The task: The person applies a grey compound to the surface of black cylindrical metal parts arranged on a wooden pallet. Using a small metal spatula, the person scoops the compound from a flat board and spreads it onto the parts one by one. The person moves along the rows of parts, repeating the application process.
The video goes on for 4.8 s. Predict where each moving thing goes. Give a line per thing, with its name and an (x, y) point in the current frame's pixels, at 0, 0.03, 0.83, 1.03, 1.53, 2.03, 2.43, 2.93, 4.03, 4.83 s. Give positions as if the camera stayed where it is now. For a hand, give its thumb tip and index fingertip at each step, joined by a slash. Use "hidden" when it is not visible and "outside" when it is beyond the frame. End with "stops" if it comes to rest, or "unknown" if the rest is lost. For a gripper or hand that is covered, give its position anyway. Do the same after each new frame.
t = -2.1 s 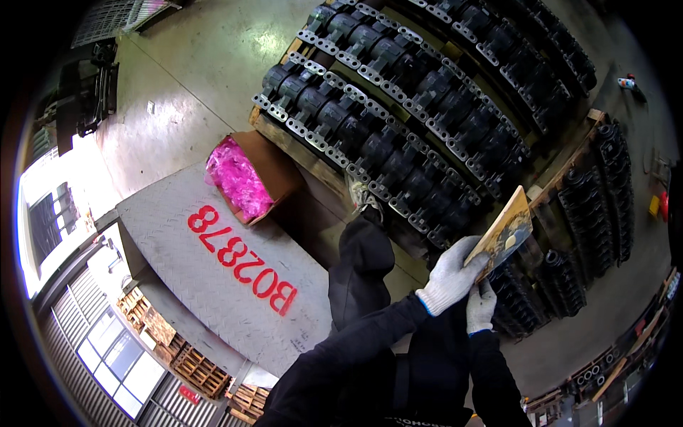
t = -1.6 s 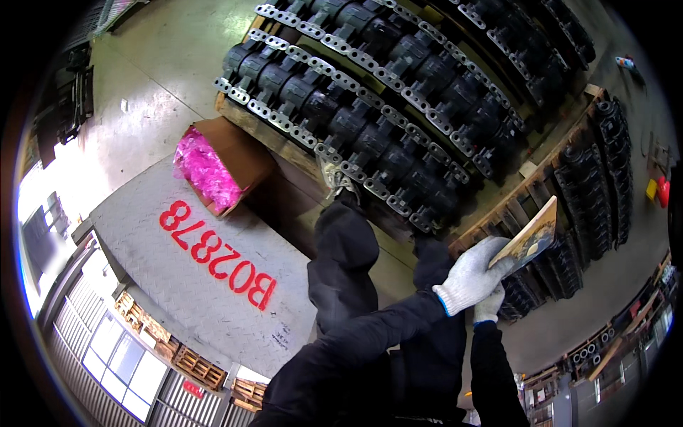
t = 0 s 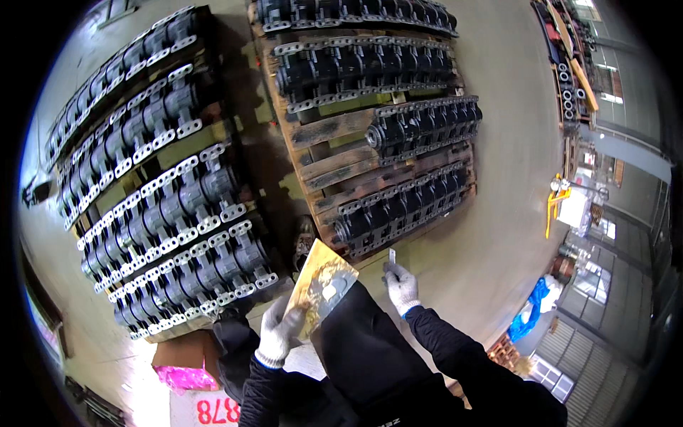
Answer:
flat wooden board with grey compound: (322, 286) (326, 287) (419, 292) (455, 290) (417, 263) (302, 189) (273, 163) (277, 159) (282, 168) (280, 168)
small metal spatula: (392, 257) (393, 259) (397, 278) (401, 276) (410, 271) (377, 198) (335, 141) (314, 140) (308, 167) (304, 173)
left hand: (299, 309)/(304, 302) (303, 311)/(307, 304) (411, 336)/(397, 324) (446, 334)/(429, 320) (408, 299)/(396, 289) (292, 214)/(289, 209) (259, 181)/(264, 180) (265, 178)/(271, 174) (274, 193)/(273, 191) (274, 193)/(272, 191)
right hand: (388, 273)/(385, 265) (388, 275)/(386, 267) (393, 289)/(389, 284) (396, 295)/(393, 290) (403, 281)/(400, 278) (380, 212)/(388, 192) (343, 147)/(338, 147) (328, 151)/(324, 138) (327, 172)/(321, 160) (322, 175)/(318, 165)

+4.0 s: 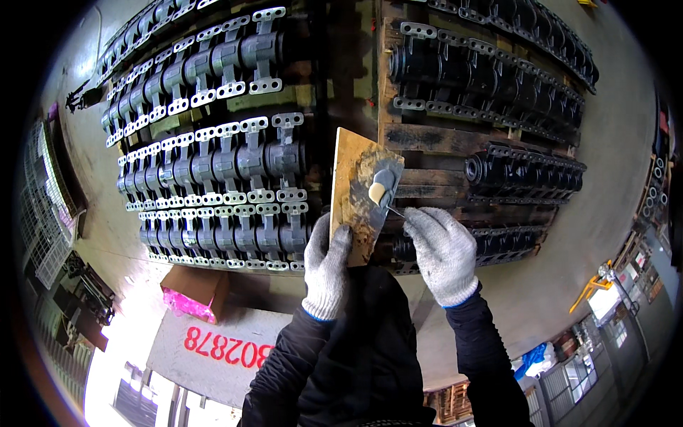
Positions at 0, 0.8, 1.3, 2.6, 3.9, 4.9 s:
flat wooden board with grey compound: (364, 193) (362, 192) (370, 189) (501, 179) (489, 173) (486, 166)
small metal spatula: (395, 211) (387, 217) (409, 206) (434, 94) (425, 76) (424, 75)
left hand: (343, 227)/(344, 212) (344, 226)/(342, 212) (353, 219)/(351, 206) (471, 207)/(472, 195) (459, 205)/(461, 195) (456, 197)/(456, 187)
right hand: (414, 229)/(414, 212) (407, 230)/(407, 216) (420, 216)/(421, 208) (435, 107)/(440, 97) (426, 90)/(429, 79) (429, 89)/(431, 79)

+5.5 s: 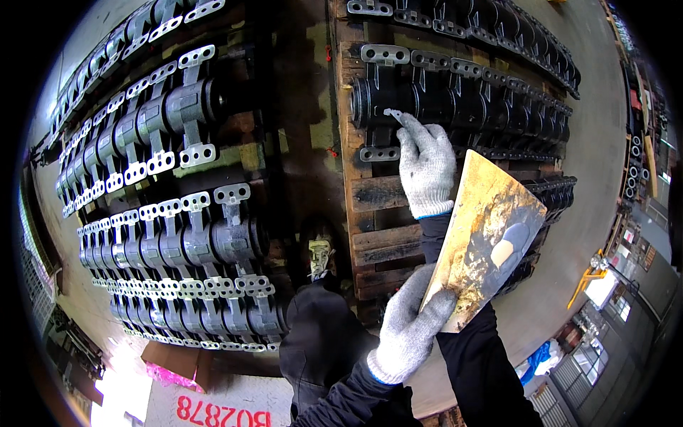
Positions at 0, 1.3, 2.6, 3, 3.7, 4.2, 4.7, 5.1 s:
flat wooden board with grey compound: (483, 237) (481, 234) (485, 237) (482, 237) (476, 231) (482, 232) (482, 236) (460, 245)
small metal spatula: (395, 114) (391, 114) (392, 113) (389, 115) (391, 114) (393, 113) (394, 176) (406, 249)
left hand: (449, 291)/(448, 269) (445, 289)/(444, 267) (447, 291)/(446, 267) (445, 291)/(445, 267) (438, 288)/(441, 263) (444, 287)/(445, 261) (445, 289)/(447, 263) (425, 292)/(424, 267)
right hand: (403, 134)/(406, 119) (400, 132)/(402, 118) (401, 127)/(404, 114) (400, 130)/(401, 117) (401, 128)/(404, 114) (400, 128)/(401, 116) (404, 188)/(404, 175) (400, 291)/(406, 273)

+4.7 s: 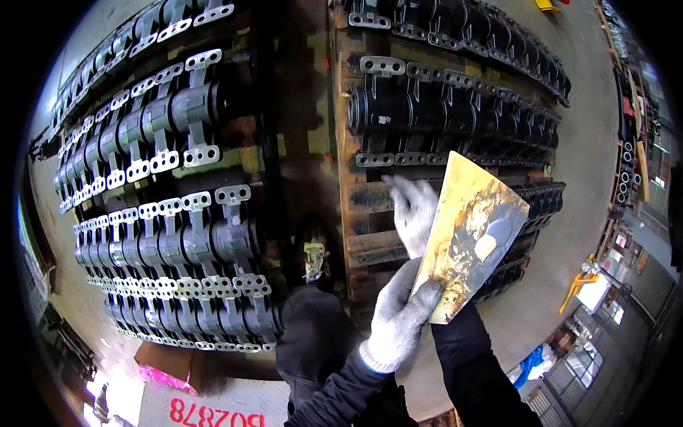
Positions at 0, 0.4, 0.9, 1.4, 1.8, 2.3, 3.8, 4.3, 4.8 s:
flat wooden board with grey compound: (471, 234) (450, 243) (323, 313) (290, 336) (346, 341) (395, 359) (408, 335) (406, 333) (399, 342)
small metal spatula: (388, 180) (399, 250) (407, 322) (408, 344) (405, 342) (423, 334) (444, 153) (432, 198) (421, 314)
left hand: (437, 282)/(439, 260) (418, 286)/(417, 264) (290, 348)/(296, 326) (267, 369)/(271, 343) (321, 376)/(321, 351) (383, 395)/(372, 367) (394, 352)/(385, 345) (396, 351)/(385, 338) (383, 360)/(379, 348)
right hand: (398, 192)/(398, 179) (393, 291)/(399, 274) (418, 337)/(418, 327) (416, 358)/(415, 348) (412, 354)/(410, 346) (426, 346)/(423, 338) (453, 157)/(454, 159) (443, 201)/(440, 206) (424, 325)/(424, 322)

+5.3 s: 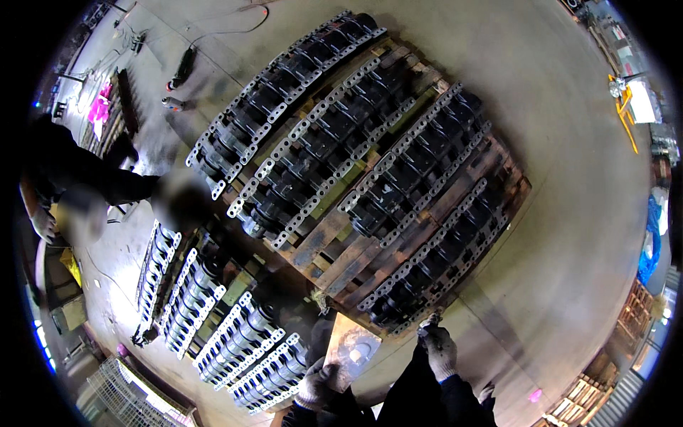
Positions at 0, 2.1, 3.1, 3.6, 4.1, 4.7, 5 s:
flat wooden board with grey compound: (351, 349) outside outside (518, 421) (521, 405) (567, 336) (571, 311)
small metal spatula: hidden (552, 419) (625, 290) (617, 286) (611, 274) (593, 226) (582, 225)
left hand: (338, 369)/(337, 364) outside outside outside/(518, 424) (524, 418)/(521, 408) (575, 350)/(567, 341) (579, 326)/(572, 318)
right hand: (426, 336)/(427, 334) outside/(551, 415) (625, 300)/(622, 287) (621, 294)/(617, 282) (616, 281)/(611, 270) (600, 231)/(594, 226) (588, 229)/(582, 223)

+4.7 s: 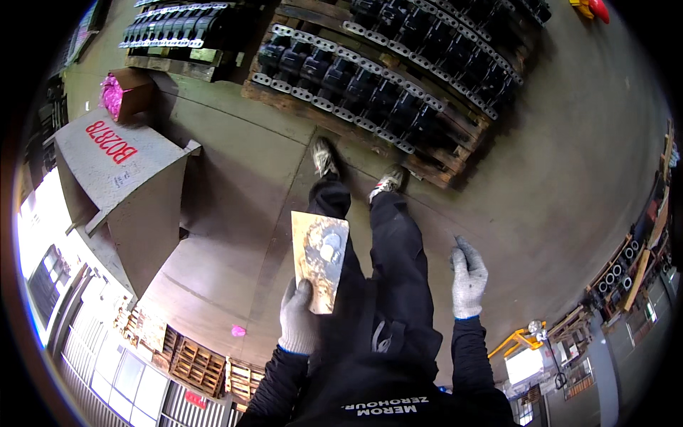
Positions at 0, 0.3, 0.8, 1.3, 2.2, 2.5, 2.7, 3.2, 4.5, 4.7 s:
flat wooden board with grey compound: (319, 258) (350, 255) (342, 238) (356, 236) (355, 226) (356, 221) (346, 218) (325, 219) (311, 277) (289, 285)
small white and red tube: hidden hidden hidden hidden hidden hidden hidden hidden (398, 242) (421, 256)
left hand: (305, 282)/(312, 266) (337, 275)/(341, 265) (339, 261)/(353, 249) (354, 255)/(362, 241) (352, 248)/(358, 237) (353, 244)/(355, 230) (343, 242)/(345, 228) (318, 245)/(322, 233) (301, 303)/(312, 287) (280, 315)/(293, 296)
right hand: (457, 254)/(458, 243) (447, 245)/(448, 236) (409, 226)/(402, 222) (388, 230)/(382, 226) (376, 245)/(369, 239) (377, 243)/(370, 236) (408, 225)/(406, 215) (410, 215)/(417, 207) (392, 242)/(400, 237) (420, 245)/(422, 246)

